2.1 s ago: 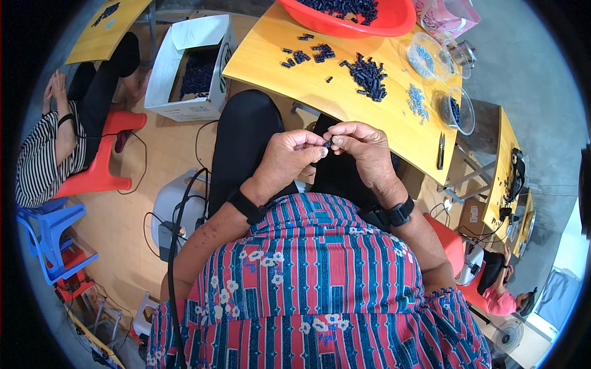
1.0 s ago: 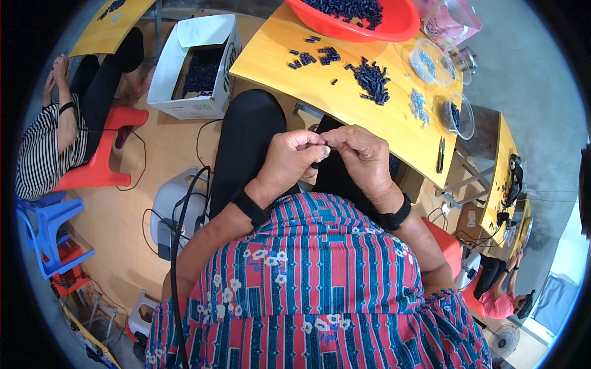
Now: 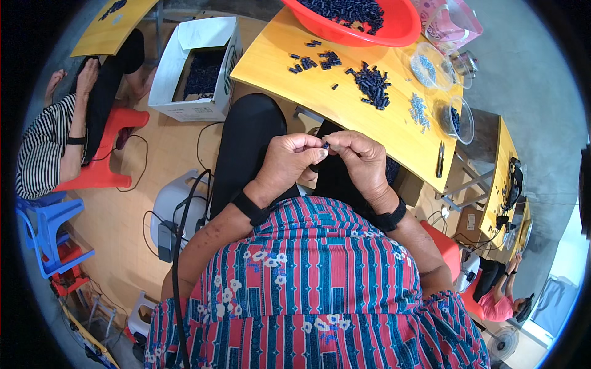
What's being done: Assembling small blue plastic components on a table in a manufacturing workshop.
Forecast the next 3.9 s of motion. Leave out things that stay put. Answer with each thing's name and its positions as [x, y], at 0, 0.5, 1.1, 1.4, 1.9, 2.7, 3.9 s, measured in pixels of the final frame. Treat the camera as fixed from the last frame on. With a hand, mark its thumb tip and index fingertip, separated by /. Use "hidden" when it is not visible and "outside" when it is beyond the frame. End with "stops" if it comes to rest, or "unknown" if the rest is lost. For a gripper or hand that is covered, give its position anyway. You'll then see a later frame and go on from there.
dark blue plastic tube assembly: [326, 146] [325, 140] [334, 111] [338, 113] hidden hidden [331, 135]
left hand: [323, 153]/[324, 149] [323, 147]/[325, 143] [332, 114]/[331, 110] [332, 116]/[331, 111] [328, 114]/[327, 101] [324, 126]/[319, 105] [330, 142]/[328, 143]
right hand: [335, 147]/[328, 141] [333, 144]/[329, 138] [341, 112]/[340, 112] [349, 101]/[345, 100] [297, 101]/[293, 79] [283, 116]/[286, 84] [332, 149]/[332, 129]

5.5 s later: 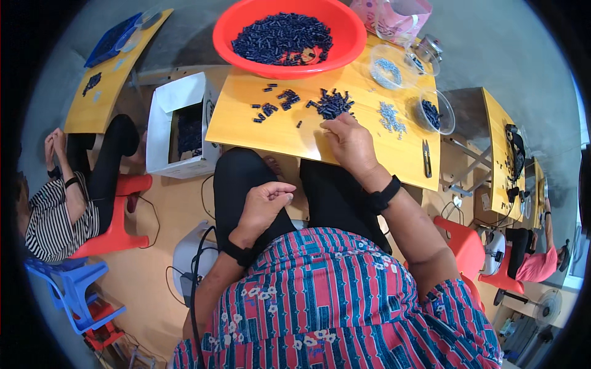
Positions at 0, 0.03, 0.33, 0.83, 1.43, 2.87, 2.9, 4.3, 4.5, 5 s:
dark blue plastic tube: hidden hidden hidden hidden [328, 146] [298, 182] [299, 182] [314, 188] stops
left hand: [288, 196]/[292, 188] [288, 196]/[292, 188] [289, 197]/[293, 190] [290, 197]/[295, 191] [296, 194]/[300, 187] [294, 184]/[302, 184] [296, 186]/[303, 185] [309, 194]/[312, 191] stops
right hand: [332, 134]/[326, 127] [330, 131]/[323, 126] [334, 130]/[332, 128] [338, 133]/[335, 132] [334, 150]/[331, 137] [306, 183]/[302, 178] [307, 183]/[303, 178] [384, 136]/[380, 137] [381, 136]/[379, 140] [357, 156]/[354, 153]

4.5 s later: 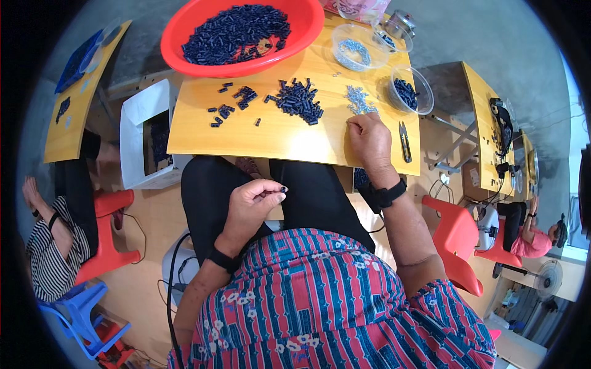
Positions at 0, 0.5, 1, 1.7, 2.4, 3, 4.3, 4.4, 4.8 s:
dark blue plastic tube: [284, 189] [285, 187] [278, 193] [280, 197] [275, 189] [276, 188] [266, 182] [267, 180] [268, 187]
left hand: [278, 196]/[282, 192] [281, 195]/[283, 190] [276, 201]/[279, 197] [279, 202]/[282, 200] [271, 194]/[278, 191] [271, 193]/[278, 190] [265, 186]/[269, 184] [265, 186]/[269, 183] [266, 191]/[271, 188]
right hand: [355, 124]/[353, 127] [327, 148]/[323, 146] [285, 187]/[282, 184] [289, 199]/[285, 191] [283, 188]/[275, 184] [282, 192]/[277, 187] [271, 129]/[263, 124] [271, 129]/[263, 122] [277, 148]/[271, 145]

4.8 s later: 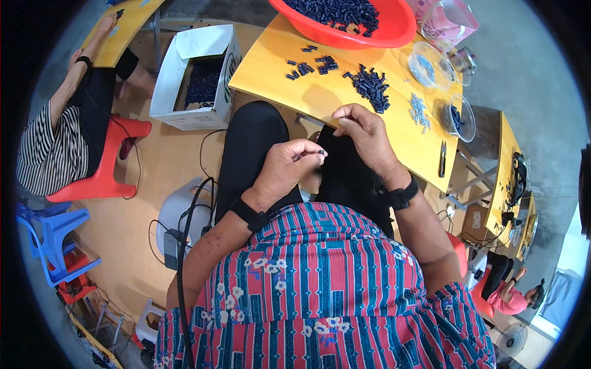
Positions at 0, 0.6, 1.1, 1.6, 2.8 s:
dark blue plastic tube: [322, 153] [327, 159] [327, 158] [328, 158] [335, 125]
small dark blue plastic cap: hidden [330, 154] [329, 155] [328, 156] [340, 123]
left hand: [320, 156]/[324, 155] [324, 162]/[326, 162] [324, 163]/[327, 161] [324, 162]/[327, 162] [332, 129]/[330, 127]
right hand: [342, 121]/[337, 117] [334, 150]/[326, 145] [334, 149]/[326, 144] [332, 151]/[325, 145] [345, 130]/[336, 120]

